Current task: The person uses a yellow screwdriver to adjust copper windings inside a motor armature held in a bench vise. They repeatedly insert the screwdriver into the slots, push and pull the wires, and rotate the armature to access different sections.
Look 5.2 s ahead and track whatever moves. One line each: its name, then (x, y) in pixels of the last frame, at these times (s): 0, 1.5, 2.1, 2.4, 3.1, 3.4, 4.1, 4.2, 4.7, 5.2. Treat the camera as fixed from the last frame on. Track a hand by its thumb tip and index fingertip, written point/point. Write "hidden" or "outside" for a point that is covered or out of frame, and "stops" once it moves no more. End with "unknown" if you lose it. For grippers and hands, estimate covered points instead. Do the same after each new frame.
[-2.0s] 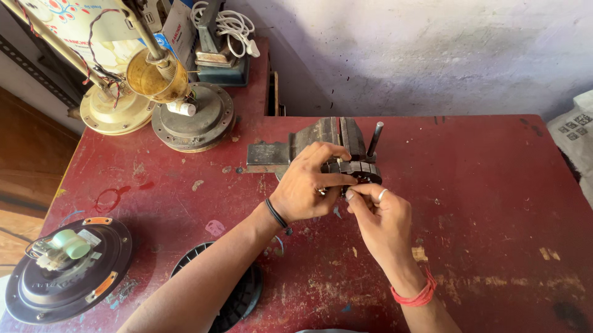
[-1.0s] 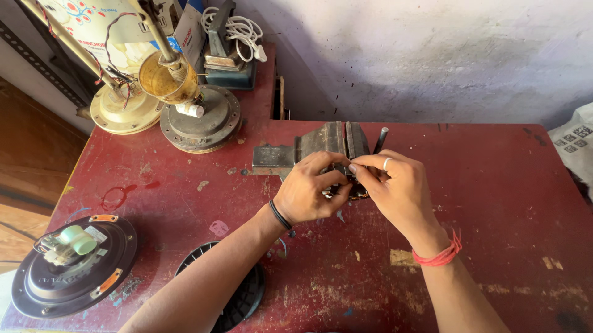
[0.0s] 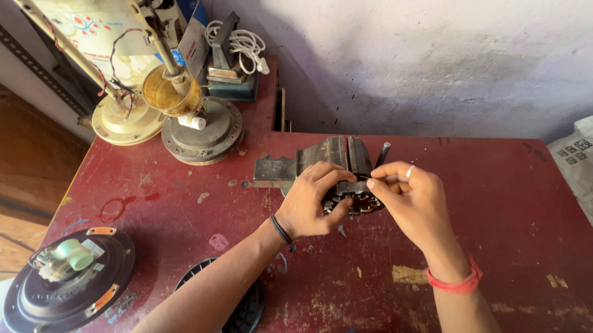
thin copper wire strand: hidden hidden hidden hidden hidden hidden (335, 266) (337, 264) (339, 251) (339, 252)
right hand: (372, 182)/(373, 175) (372, 210)/(374, 207) (372, 220)/(375, 216) (372, 218)/(373, 214) (371, 212)/(373, 208) (370, 217)/(370, 213) (319, 328)/(320, 329) outside (572, 273)/(548, 261) unknown

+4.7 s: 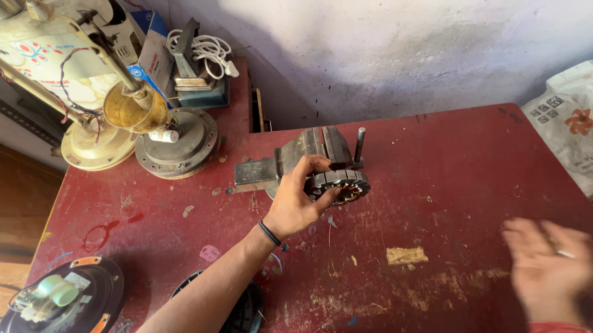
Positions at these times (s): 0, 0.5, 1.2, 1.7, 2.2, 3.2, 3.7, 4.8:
thin copper wire strand: (329, 239) (329, 240) (330, 242) (327, 235) (326, 243) (324, 255) hidden (397, 228)
left hand: (336, 192)/(327, 164) (338, 191)/(328, 164) (328, 192)/(327, 161) (327, 189)/(329, 160) (338, 192)/(332, 161) (338, 194)/(330, 169) (337, 209)/(342, 203) (336, 188)/(329, 178)

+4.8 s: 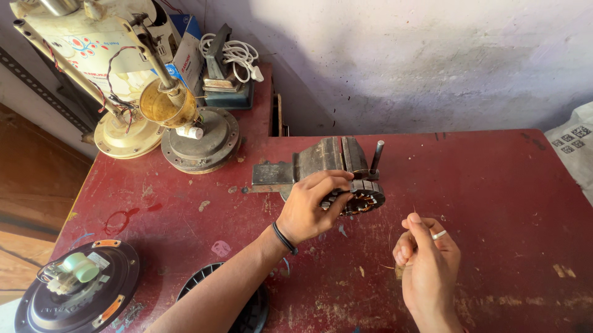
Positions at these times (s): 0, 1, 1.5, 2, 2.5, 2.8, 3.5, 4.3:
thin copper wire strand: (408, 242) (399, 266) (397, 268) (374, 282) (363, 271) (358, 265) (344, 249) (344, 249)
left hand: (349, 197)/(344, 186) (341, 201)/(350, 182) (340, 203)/(351, 184) (352, 204)/(350, 177) stops
right hand: (414, 219)/(406, 227) (401, 258)/(395, 259) (405, 258)/(397, 259) (379, 275)/(373, 285) (328, 324)/(334, 331) (319, 330)/outside (455, 237)/(477, 226) (440, 238)/(467, 226)

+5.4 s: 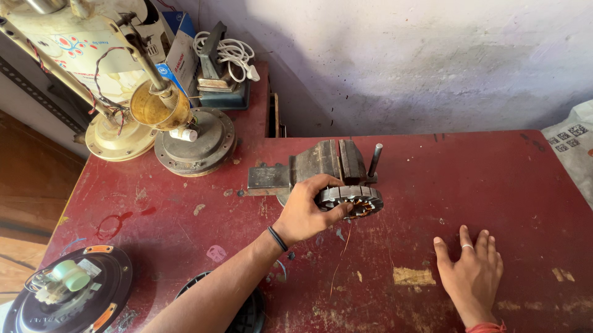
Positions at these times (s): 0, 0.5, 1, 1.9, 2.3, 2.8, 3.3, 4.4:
yellow screwdriver: hidden (407, 304) (436, 265) (510, 222) (473, 211) (431, 206) (426, 198) (416, 183)
right hand: (439, 242)/(466, 230) (418, 321)/(432, 324) (451, 276)/(444, 265) (549, 220)/(516, 222) (472, 213)/(476, 197) (426, 209)/(425, 193) (423, 202)/(416, 188) (411, 192)/(414, 184)

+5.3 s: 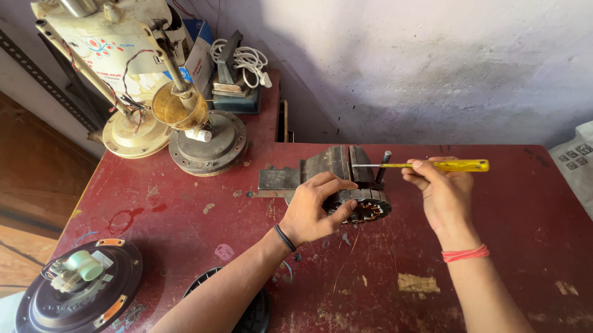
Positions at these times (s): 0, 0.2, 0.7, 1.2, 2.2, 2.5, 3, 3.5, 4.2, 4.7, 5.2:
yellow screwdriver: (424, 166) (457, 173) (451, 243) (419, 220) (427, 279) (419, 283) (411, 285) (407, 280) (499, 179) (444, 187) (421, 185)
left hand: (352, 205)/(352, 188) (351, 205)/(352, 188) (349, 212)/(353, 190) (350, 212)/(352, 189) (350, 206)/(351, 191) (344, 216)/(359, 190) (360, 213)/(360, 192) (356, 215)/(359, 192) (347, 217)/(354, 195) (353, 222)/(354, 201) (352, 219)/(350, 201)
right hand: (421, 164)/(429, 160) (449, 168)/(463, 164) (428, 241)/(440, 239) (395, 222)/(402, 214) (412, 272)/(415, 268) (401, 274)/(406, 270) (393, 275)/(400, 271) (396, 278)/(401, 273) (466, 183)/(483, 169) (406, 188)/(421, 177) (383, 197)/(404, 184)

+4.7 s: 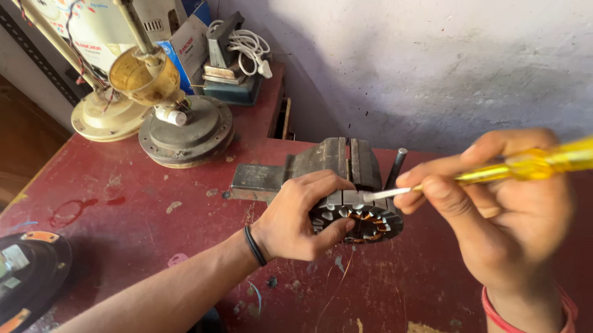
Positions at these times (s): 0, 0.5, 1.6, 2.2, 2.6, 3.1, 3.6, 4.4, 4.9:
yellow screwdriver: (519, 168) (472, 166) (529, 190) (480, 193) (472, 209) (472, 87) (410, 98) (383, 99) (392, 101)
right hand: (441, 171)/(471, 150) (398, 186)/(437, 165) (452, 178)/(488, 168) (395, 196)/(432, 181) (410, 199)/(439, 187) (420, 126)/(426, 102) (384, 145)/(382, 122) (364, 148)/(361, 142) (368, 151)/(367, 145)

